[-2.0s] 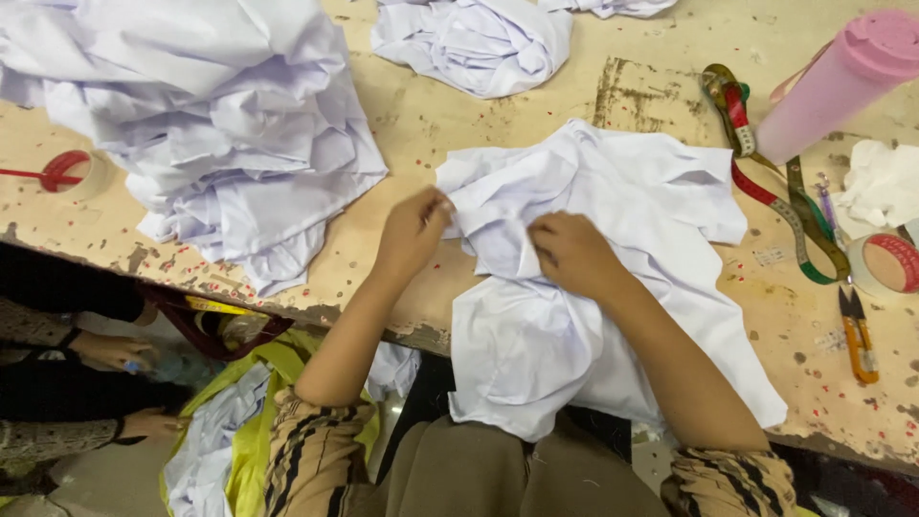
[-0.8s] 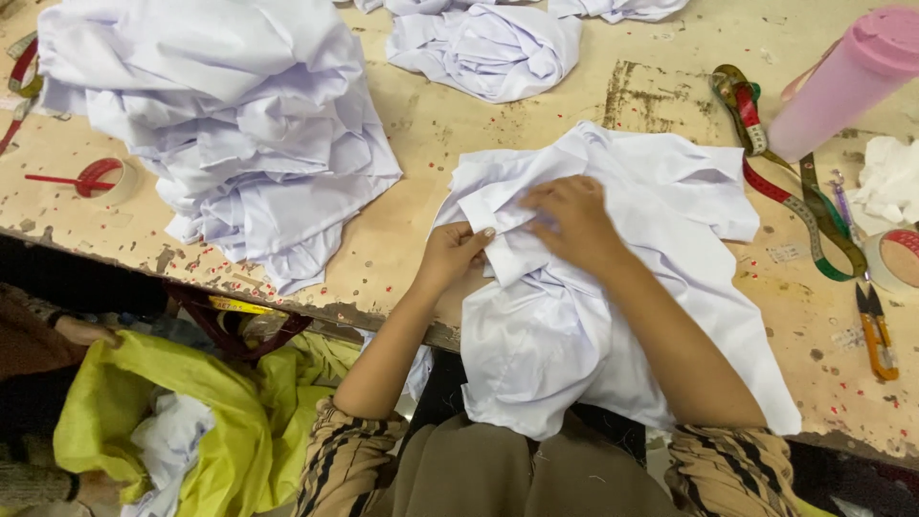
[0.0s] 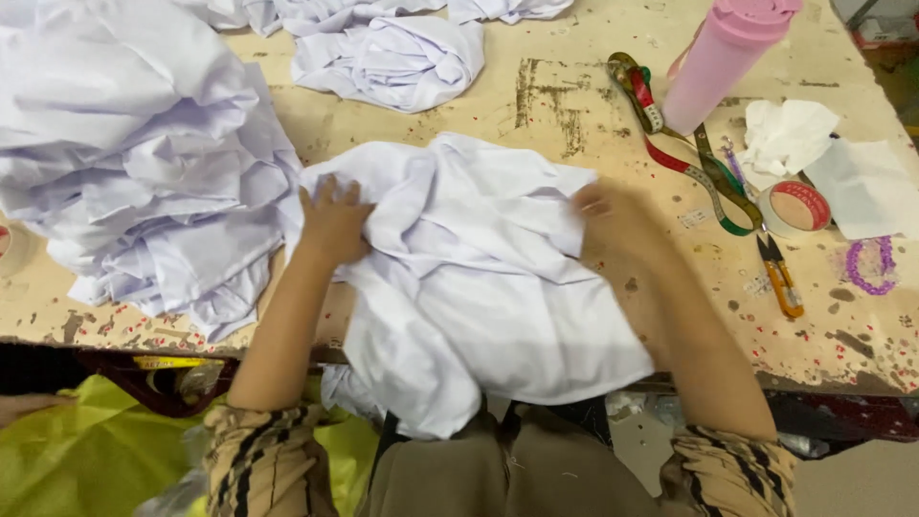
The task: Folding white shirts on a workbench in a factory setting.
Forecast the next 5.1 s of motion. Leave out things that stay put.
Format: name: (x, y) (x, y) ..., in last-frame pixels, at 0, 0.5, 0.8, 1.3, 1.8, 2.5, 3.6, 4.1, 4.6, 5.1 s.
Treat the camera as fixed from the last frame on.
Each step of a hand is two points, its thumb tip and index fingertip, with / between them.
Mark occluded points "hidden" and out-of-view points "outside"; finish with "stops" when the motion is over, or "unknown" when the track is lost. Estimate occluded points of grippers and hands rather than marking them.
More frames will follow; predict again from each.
white shirt: (467, 273) (475, 259) (469, 243) (470, 246) (458, 239) (488, 236) (462, 194) (447, 199) (378, 184) (390, 183)
left hand: (367, 247)/(375, 208) (544, 192)/(549, 188) (546, 199)/(551, 193) (398, 225)/(377, 179) (325, 159)/(286, 118) (371, 167)/(363, 170) (395, 176)/(376, 138) (361, 171)/(368, 153) (326, 156)/(350, 153) (409, 189)/(379, 170)
right hand: (561, 218)/(564, 215) (572, 210)/(577, 208) (574, 192)/(575, 209) (579, 230)/(578, 202) (665, 161)/(682, 124) (614, 183)/(638, 183) (554, 179)/(565, 149) (622, 235)/(652, 215) (453, 211)/(451, 157) (483, 199)/(516, 177)

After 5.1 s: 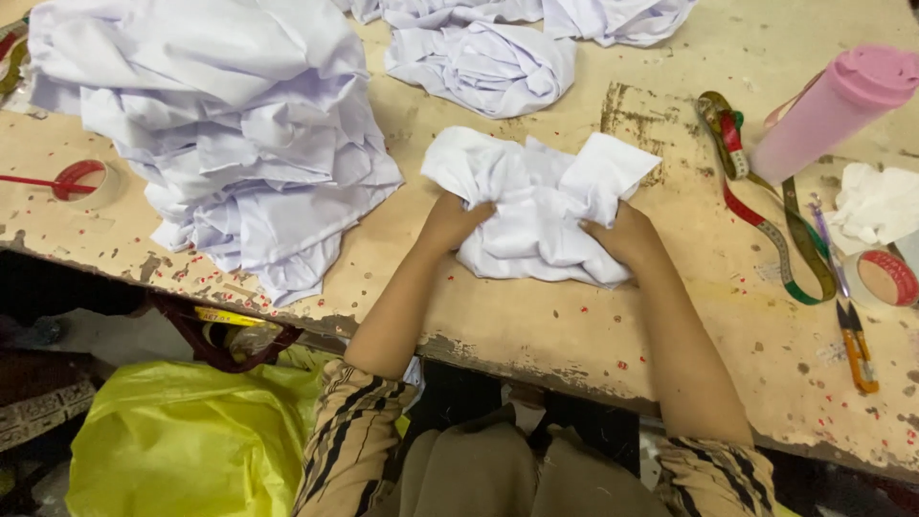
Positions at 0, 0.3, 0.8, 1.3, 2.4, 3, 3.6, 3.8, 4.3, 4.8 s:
white shirt: (538, 208) (488, 210) (473, 169) (417, 112) (414, 147) (494, 184) stops
white shirt: (481, 68) (481, 68) (481, 68) (505, 65) (621, 165) (558, 332) (633, 276) (611, 307) (621, 316) (671, 351)
left hand: (497, 203)/(465, 178) (415, 197)/(384, 187) (535, 229)/(532, 183) (463, 175)/(455, 137) (468, 184)/(465, 155) (561, 250)/(549, 207) (507, 195)/(520, 161) (486, 205)/(508, 183) (556, 269)/(541, 245) (560, 324)/(576, 297)
right hand: (573, 227)/(605, 209) (581, 218)/(614, 185) (531, 188)/(522, 158) (569, 112)/(565, 107) (654, 234)/(650, 234) (614, 351)/(602, 327) (771, 241)/(792, 221) (768, 252)/(756, 243) (599, 238)/(591, 229) (731, 210)/(720, 208)

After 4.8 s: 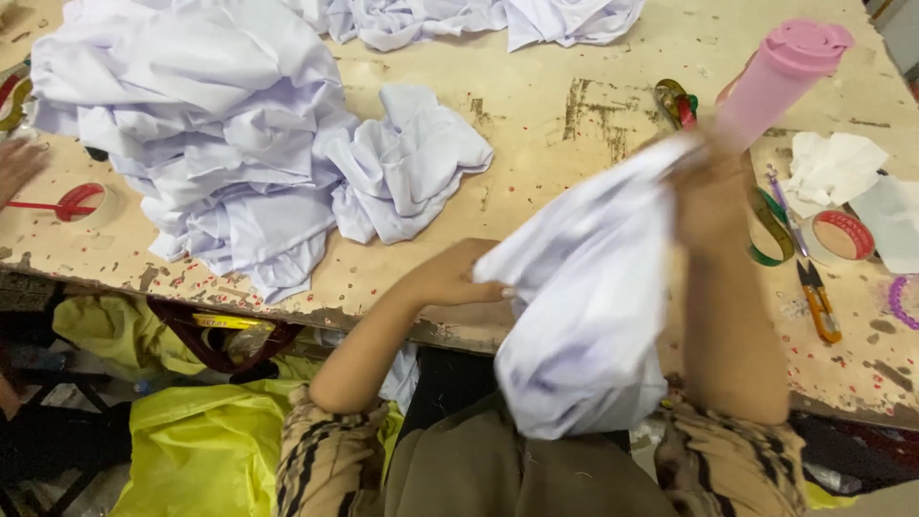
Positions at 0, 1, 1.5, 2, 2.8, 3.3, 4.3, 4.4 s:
white shirt: (405, 162) (405, 162) (405, 162) (405, 162) (396, 69) (393, 78) stops
white shirt: (589, 294) (560, 275) (560, 290) (571, 249) (564, 265) (557, 265) (570, 210) (571, 182)
left hand: (503, 286)/(520, 264) (464, 166)/(462, 135) (435, 229)/(413, 213) (441, 187)/(435, 181) (412, 116)/(401, 102) (453, 167)/(441, 153) (396, 168)/(401, 159) (426, 136)/(425, 130)
right hand: (632, 169)/(621, 168) (642, 189)/(663, 136) (675, 249)/(710, 232) (719, 157)/(729, 149) (679, 201)/(688, 201) (685, 179)/(681, 176) (756, 210)/(767, 221) (716, 129)/(746, 124)

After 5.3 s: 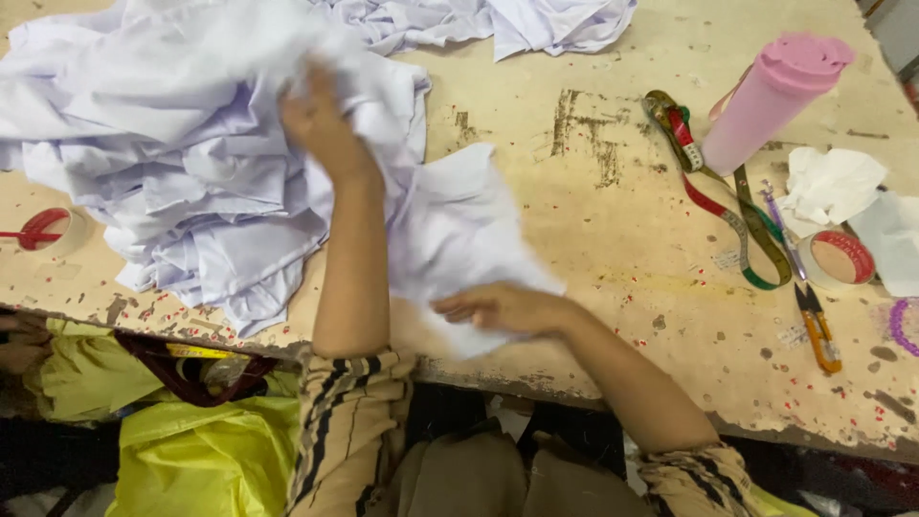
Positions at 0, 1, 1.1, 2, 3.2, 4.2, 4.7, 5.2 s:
white shirt: (438, 230) (557, 175) (548, 205) (544, 214) (551, 200) (576, 243) (591, 199) (530, 222)
left hand: (328, 72)/(306, 81) (462, 163)/(456, 149) (472, 190)/(468, 178) (469, 225)/(470, 218) (533, 265)/(537, 252) (461, 234)/(446, 185) (474, 197)/(483, 174) (423, 212)/(410, 187)
right hand: (480, 308)/(447, 293) (627, 198)/(636, 159) (614, 196)/(619, 195) (632, 240)/(634, 236) (545, 260)/(552, 249) (732, 201)/(734, 194) (746, 166)/(743, 167) (725, 194)/(727, 186)

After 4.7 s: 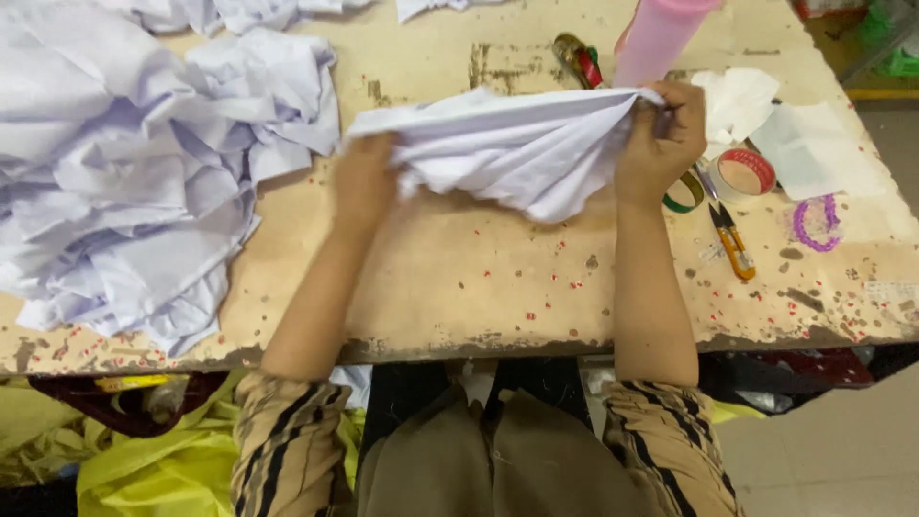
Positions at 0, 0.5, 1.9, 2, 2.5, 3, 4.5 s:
white shirt: (510, 148) (457, 184) (472, 242) (477, 257) (480, 246) (466, 252) (439, 67)
left hand: (394, 167)/(398, 140) (342, 192)/(322, 167) (384, 269)/(391, 258) (370, 293)/(376, 283) (336, 176)/(337, 158) (325, 191)/(322, 183) (100, 38)/(87, 58)
right hand: (651, 87)/(648, 89) (644, 123)/(644, 115) (642, 128)/(642, 124) (635, 131)/(637, 126) (625, 133)/(629, 130) (633, 127)/(637, 124) outside

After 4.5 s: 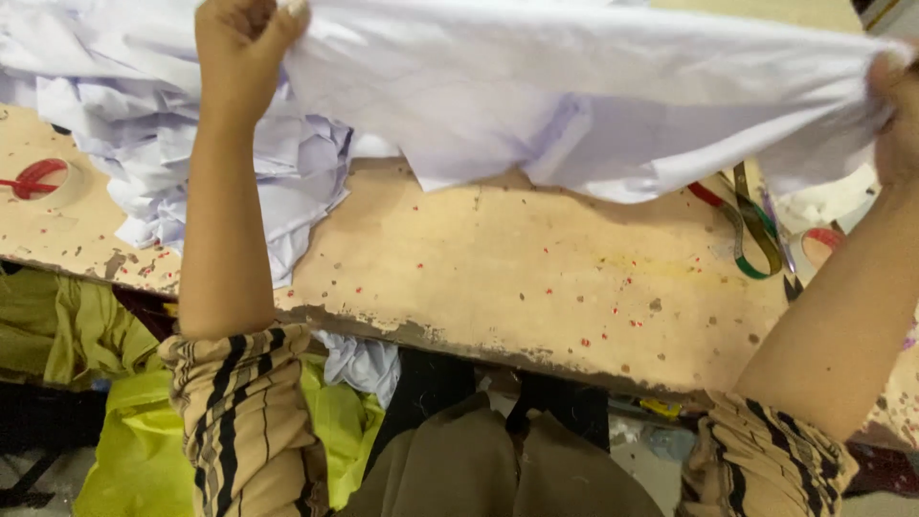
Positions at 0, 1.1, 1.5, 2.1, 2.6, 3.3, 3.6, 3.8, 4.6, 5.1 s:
white shirt: (574, 93) (555, 209) (567, 189) (520, 262) (483, 271) (513, 299) (509, 301) (556, 235) (550, 236) (580, 229)
left hand: (299, 7)/(286, 21) (353, 217)/(353, 210) (382, 263)/(392, 255) (434, 288)/(450, 292) (453, 226)/(449, 214) (404, 200)/(372, 227) (429, 211)/(433, 209) (355, 141)/(331, 138) (418, 214)/(401, 234) (406, 219)/(378, 198)
right hand: (877, 67)/(877, 60) (772, 253)/(765, 237) (780, 245)/(791, 232) (631, 156)/(614, 113) (607, 195)/(634, 155) (678, 251)/(682, 235) (594, 254)/(607, 237) (788, 194)/(820, 191) (766, 225)/(774, 249) (758, 271)/(759, 270)

